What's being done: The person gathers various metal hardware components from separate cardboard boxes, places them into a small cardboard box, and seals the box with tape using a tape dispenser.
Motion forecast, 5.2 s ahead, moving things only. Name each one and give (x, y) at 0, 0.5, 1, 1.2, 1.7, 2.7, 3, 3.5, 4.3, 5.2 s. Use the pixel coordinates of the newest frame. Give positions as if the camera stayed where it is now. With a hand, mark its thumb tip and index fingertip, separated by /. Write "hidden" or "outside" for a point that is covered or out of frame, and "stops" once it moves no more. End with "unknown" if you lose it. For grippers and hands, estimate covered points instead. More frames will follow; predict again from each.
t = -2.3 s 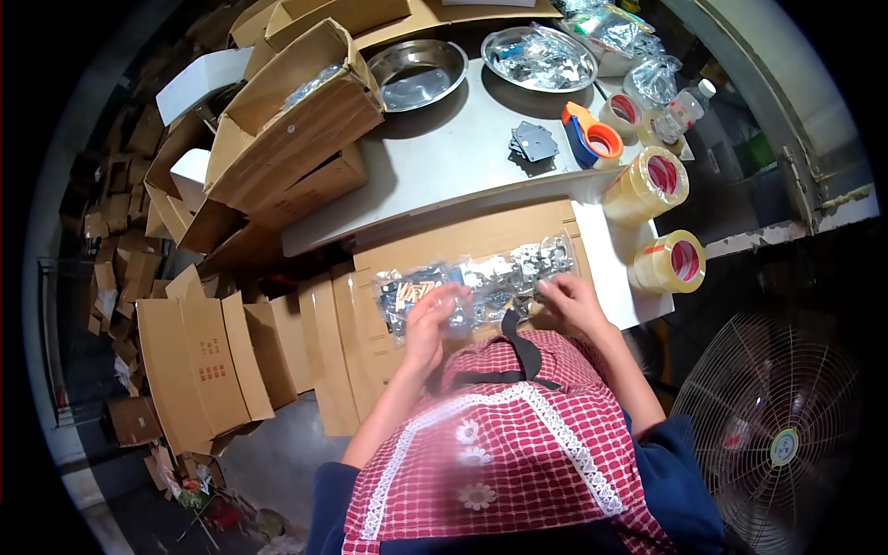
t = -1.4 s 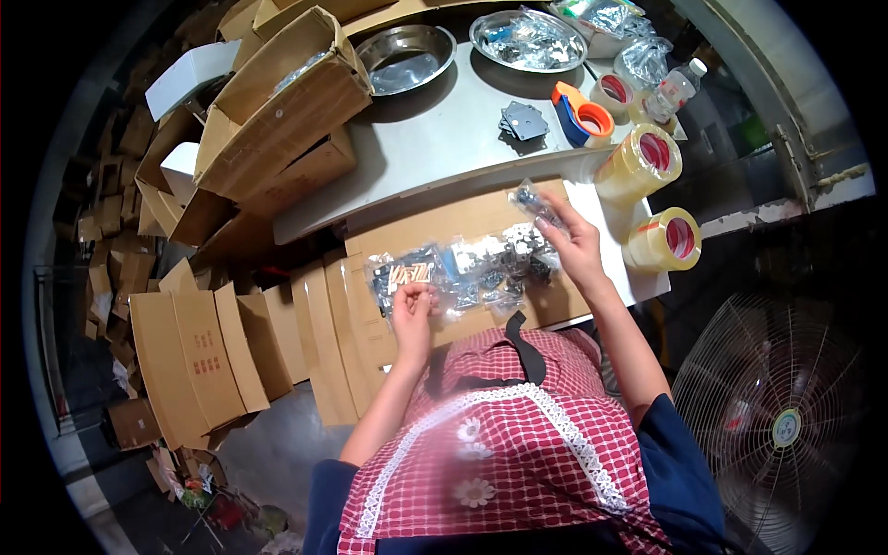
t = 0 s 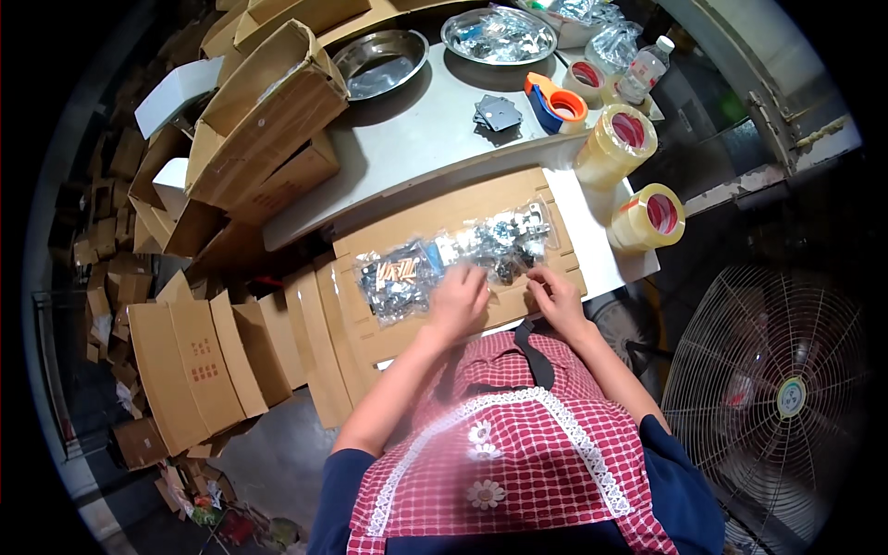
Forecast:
long folding cardboard box: (451, 250) (451, 251) (450, 256) (453, 258) (456, 260) (468, 261) (466, 254) (472, 267) (465, 262) (463, 261)
clear bag of silver metal parts: (481, 265) (460, 277) (460, 277) (460, 277) (460, 277) (460, 277) hidden hidden hidden hidden
left hand: (486, 288)/(483, 273) (448, 310)/(452, 294) (425, 340)/(422, 316) (427, 344)/(422, 315) (426, 331)/(421, 323) (417, 261)/(411, 240) (454, 301)/(436, 259) (458, 330)/(438, 271) (451, 305)/(444, 246) (454, 299)/(440, 239)
right hand: (531, 283)/(530, 274) (511, 297)/(505, 283) (506, 319)/(493, 299) (506, 322)/(495, 305) (493, 313)/(493, 303) (495, 298)/(506, 298) (485, 290)/(497, 286) (492, 288)/(495, 281) (506, 285)/(469, 237) (502, 284)/(466, 236)

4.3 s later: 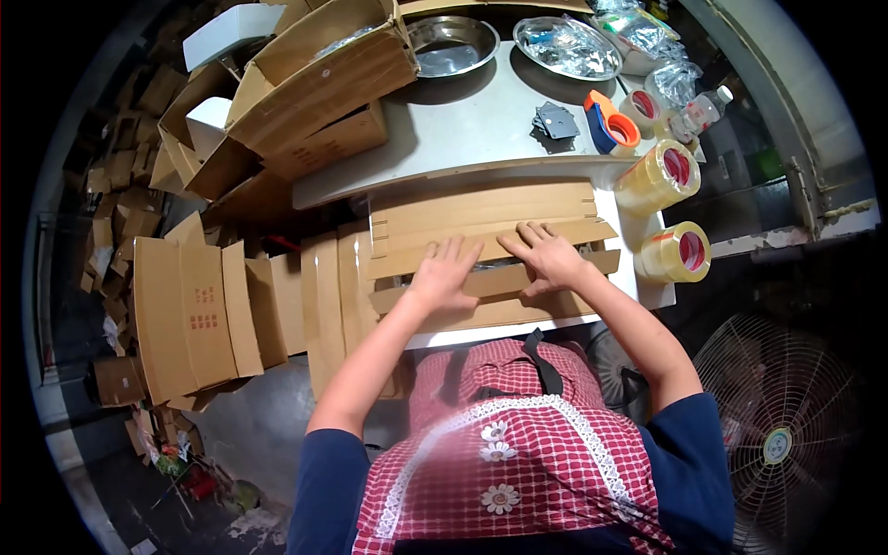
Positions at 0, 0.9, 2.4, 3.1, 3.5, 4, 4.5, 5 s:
left hand: (472, 300)/(478, 240) (476, 295)/(474, 233) (475, 302)/(474, 245) (490, 300)/(476, 236) (485, 299)/(481, 242) (481, 297)/(490, 255) stops
right hand: (530, 291)/(504, 236) (526, 289)/(501, 235) (506, 296)/(495, 241) (517, 288)/(529, 222) (508, 293)/(512, 237) (505, 292)/(513, 245) (589, 191)/(589, 185) (610, 138)/(616, 111)

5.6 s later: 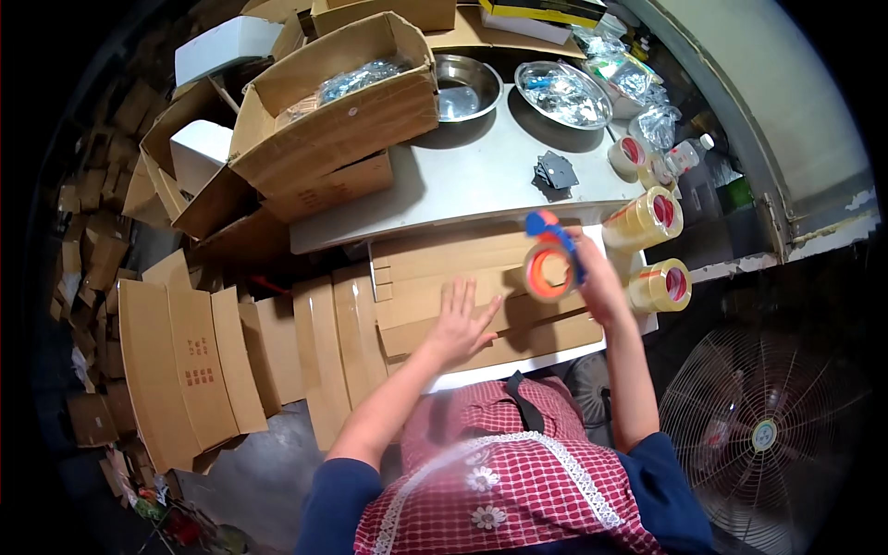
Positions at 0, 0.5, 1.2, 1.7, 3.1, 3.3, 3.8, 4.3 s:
orange and blue tape dispenser: (552, 261) (516, 275) (541, 274) (525, 274) (517, 303) (528, 332) stops
left hand: (494, 337)/(496, 297) (497, 336)/(491, 295) (497, 336)/(485, 296) (493, 333)/(479, 292) (488, 338)/(481, 286) (491, 337)/(480, 284) (493, 334)/(512, 278) (493, 332)/(503, 271)
right hand: (571, 247)/(564, 233) (509, 262)/(518, 250) (551, 259)/(536, 261) (541, 267)/(526, 262) (513, 324)/(530, 287) (522, 354)/(538, 314) (523, 356)/(536, 319) (523, 354)/(529, 322)

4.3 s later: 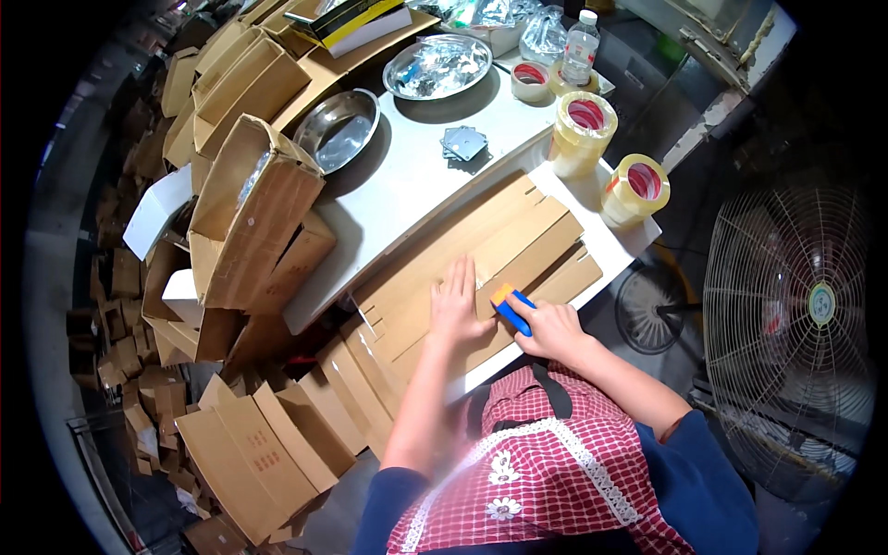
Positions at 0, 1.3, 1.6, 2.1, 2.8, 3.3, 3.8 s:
long folding cardboard box: (483, 284) (490, 283) (495, 283) (491, 279) (492, 274) (468, 297) (457, 305)
orange and blue tape dispenser: (513, 311) (518, 316) (531, 329) (525, 316) (593, 98) (596, 106) (596, 106)
left hand: (490, 318)/(469, 260) (499, 311)/(489, 267) (500, 316)/(490, 267) (501, 313)/(488, 263) (514, 300)/(487, 243) (475, 356)/(456, 339) (428, 363)/(426, 358)
right hand: (521, 330)/(512, 297) (527, 342)/(517, 301) (539, 359)/(529, 315) (529, 331)/(524, 306) (599, 137)/(581, 125) (473, 279)/(448, 261) (397, 334)/(385, 330)

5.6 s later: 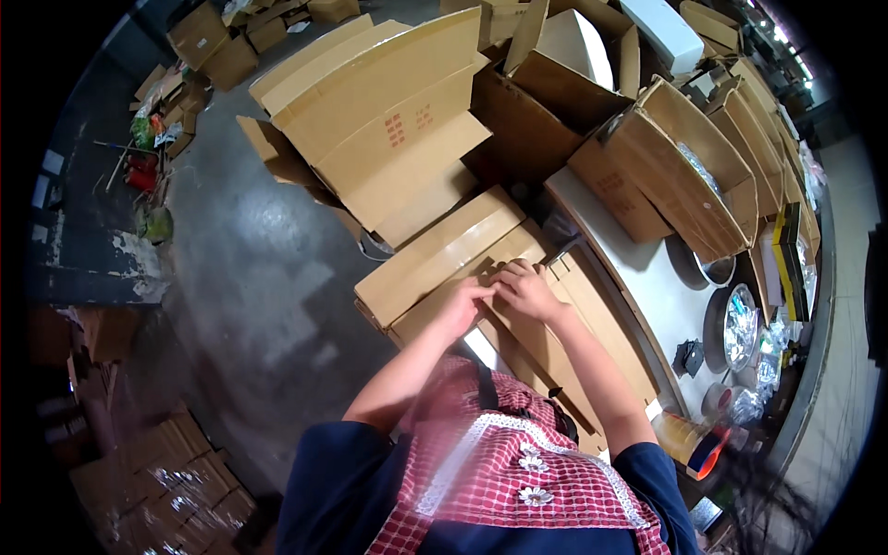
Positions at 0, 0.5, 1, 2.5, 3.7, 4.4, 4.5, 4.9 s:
long folding cardboard box: (548, 344) (555, 336) (571, 356) (569, 365) stops
orange and blue tape dispenser: (706, 452) (706, 452) (706, 452) (533, 301) (526, 300) (544, 320) stops
left hand: (491, 290)/(490, 276) (497, 290)/(491, 284) (497, 275)/(484, 277) (491, 274)/(491, 268) (489, 267)/(489, 268) (499, 274)/(495, 276) (498, 276)/(494, 277) (484, 287)/(477, 282)
right hand: (498, 292)/(498, 282) (503, 275)/(510, 267) (523, 286)/(524, 278) (541, 309)/(539, 317) (531, 305)/(531, 315) (543, 329)/(551, 340) (542, 328)/(552, 340) (542, 327)/(550, 333)

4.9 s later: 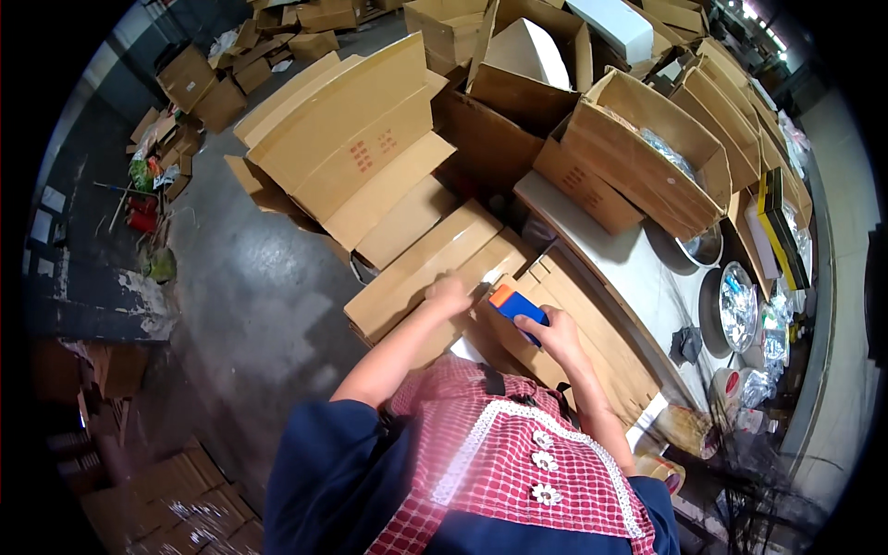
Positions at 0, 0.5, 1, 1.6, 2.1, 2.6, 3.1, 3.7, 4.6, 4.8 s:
long folding cardboard box: (548, 354) (554, 359) (558, 354) (575, 360) (576, 361) (580, 366) (579, 361) (579, 365) (591, 365) (587, 371)
orange and blue tape dispenser: (519, 312) (526, 307) (529, 314) (619, 390) (610, 388) (608, 386) (627, 402) (634, 410) (603, 378) (603, 378)
left hand: (470, 293)/(463, 289) (473, 318)/(480, 297) (472, 326)/(517, 280) (465, 317)/(511, 271) (456, 308)/(498, 262) (536, 378)/(574, 329) (533, 370)/(572, 327) (528, 362)/(571, 328) (555, 303)/(562, 309) (580, 314)/(584, 320)
right hand: (521, 321)/(533, 328) (527, 318)/(540, 305) (529, 337)/(527, 306) (612, 410)/(609, 381) (600, 400)/(593, 377) (585, 396)/(586, 370) (610, 419)/(609, 390) (620, 426)/(618, 400) (557, 342)/(558, 343) (546, 345)/(550, 334)

